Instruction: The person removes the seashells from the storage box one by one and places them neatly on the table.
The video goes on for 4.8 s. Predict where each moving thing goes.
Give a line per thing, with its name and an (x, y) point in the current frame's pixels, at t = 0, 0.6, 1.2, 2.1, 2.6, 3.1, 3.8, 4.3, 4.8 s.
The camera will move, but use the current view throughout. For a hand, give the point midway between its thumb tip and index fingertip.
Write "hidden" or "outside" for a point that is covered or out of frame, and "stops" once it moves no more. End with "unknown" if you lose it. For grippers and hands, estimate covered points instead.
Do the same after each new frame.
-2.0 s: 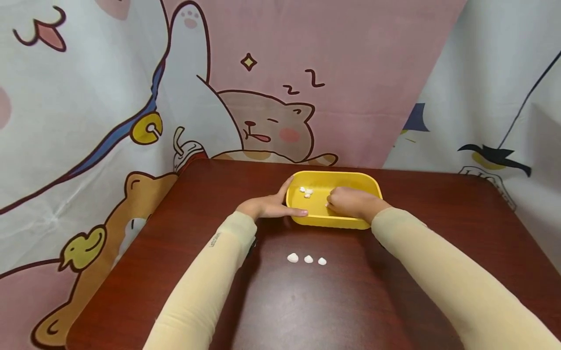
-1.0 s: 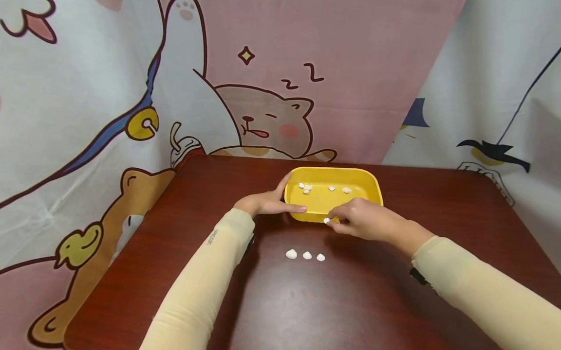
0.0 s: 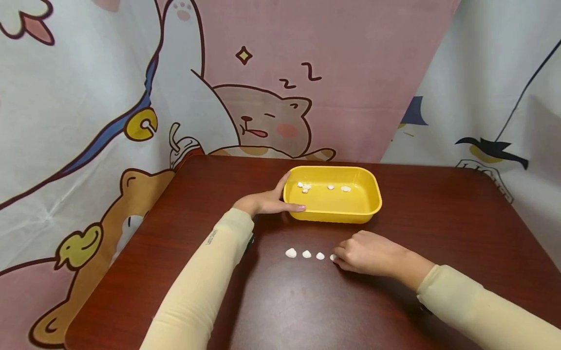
right hand: (345, 260) (368, 183) (373, 190) stops

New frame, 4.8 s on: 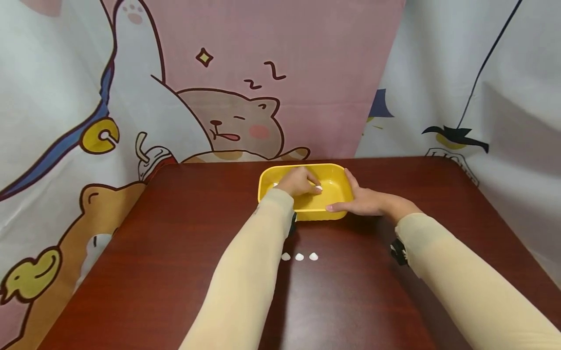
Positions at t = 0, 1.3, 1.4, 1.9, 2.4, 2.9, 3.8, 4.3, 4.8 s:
large white seashell: (318, 189) (334, 189) (331, 203) (329, 255) (334, 257) stops
left hand: (327, 190) (343, 195) (340, 209) (337, 262) (341, 261) (342, 259) (314, 180) (315, 192) (309, 191)

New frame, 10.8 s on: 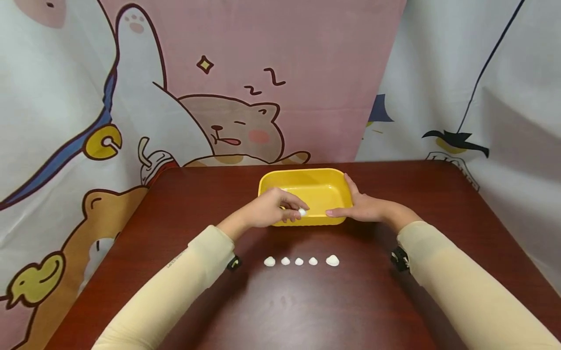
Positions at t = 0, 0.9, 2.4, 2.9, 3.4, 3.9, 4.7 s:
white seashell: (302, 212) (350, 261) stops
small white seashell: hidden (275, 190) hidden hidden hidden (300, 195) (295, 199)
small white seashell: hidden (282, 192) hidden hidden (305, 197) stops
tiny white seashell: hidden (280, 195) hidden hidden (301, 201) stops
left hand: (311, 215) (357, 261) (296, 189) (301, 188) (312, 189) (307, 197) (301, 199)

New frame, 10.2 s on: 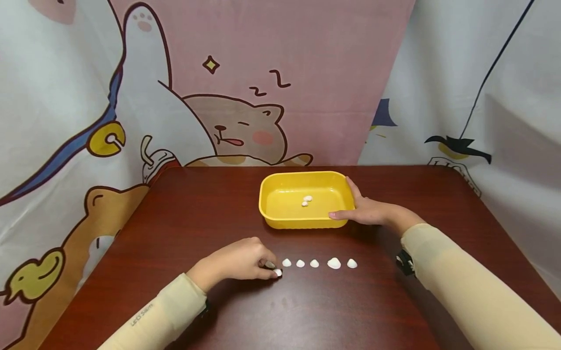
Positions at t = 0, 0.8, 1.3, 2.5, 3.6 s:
left hand: (284, 275) (283, 281) (286, 276) (324, 197) (312, 202)

